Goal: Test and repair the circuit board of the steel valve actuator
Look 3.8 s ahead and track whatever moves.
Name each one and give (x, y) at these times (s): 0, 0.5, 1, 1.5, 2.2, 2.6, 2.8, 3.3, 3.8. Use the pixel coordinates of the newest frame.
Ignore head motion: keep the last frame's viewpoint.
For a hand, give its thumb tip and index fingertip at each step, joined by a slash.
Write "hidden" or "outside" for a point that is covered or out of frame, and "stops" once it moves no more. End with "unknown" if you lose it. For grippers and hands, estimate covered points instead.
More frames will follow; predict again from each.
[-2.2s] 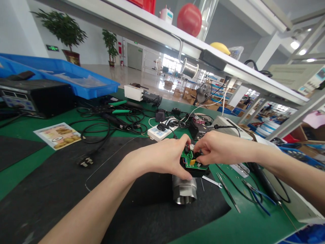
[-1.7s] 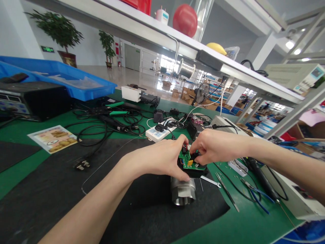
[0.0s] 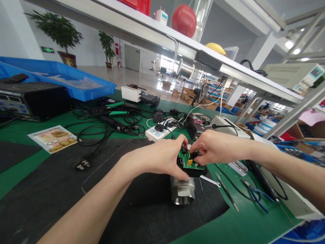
steel valve with black actuator and circuit board: (185, 178) (185, 178) (185, 178) (185, 178) (185, 178) (185, 178) (185, 178) (186, 172) (182, 167)
left hand: (188, 181)/(187, 150) (189, 181)/(187, 150) (189, 181)/(188, 150) (190, 182)/(187, 150) (189, 182)/(187, 150) (189, 182)/(187, 151) (189, 182)/(187, 151) (194, 170)/(190, 142) (191, 158)/(185, 136)
right hand: (201, 160)/(203, 162) (202, 160)/(203, 162) (203, 159)/(202, 163) (202, 159)/(202, 163) (203, 160)/(203, 163) (203, 160)/(203, 163) (202, 161)/(203, 163) (203, 155)/(201, 158) (198, 148)/(195, 148)

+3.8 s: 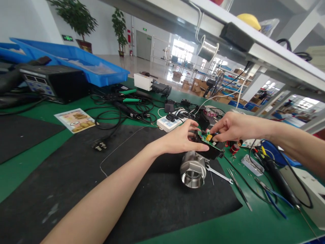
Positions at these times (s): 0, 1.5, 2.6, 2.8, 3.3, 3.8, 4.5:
steel valve with black actuator and circuit board: (197, 159) (197, 155) (189, 159) (188, 158) (190, 153) stops
left hand: (209, 151)/(201, 127) (204, 143)/(195, 125) (185, 137)/(187, 134) unknown
right hand: (216, 141)/(211, 141) (211, 129)/(209, 127) (183, 152)/(194, 132) (183, 149)/(191, 130) (185, 141)/(190, 127) stops

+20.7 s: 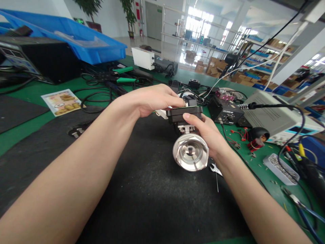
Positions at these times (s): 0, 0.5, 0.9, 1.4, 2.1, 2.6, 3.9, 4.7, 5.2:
steel valve with black actuator and circuit board: (188, 136) (188, 136) (188, 136) (189, 136) (195, 134) (193, 130) (189, 131) stops
left hand: (185, 108)/(180, 113) (184, 107)/(181, 113) (185, 107)/(181, 113) (185, 107)/(182, 113) (189, 105)/(188, 102) (193, 109)/(197, 110) (189, 111)/(190, 109) stops
right hand: (185, 114)/(184, 113) (185, 114)/(184, 113) (185, 114)/(184, 113) (185, 114)/(184, 114) (194, 113)/(190, 113) (203, 117)/(195, 115) (191, 90)/(189, 94) (192, 95)/(189, 101) (192, 98)/(189, 100)

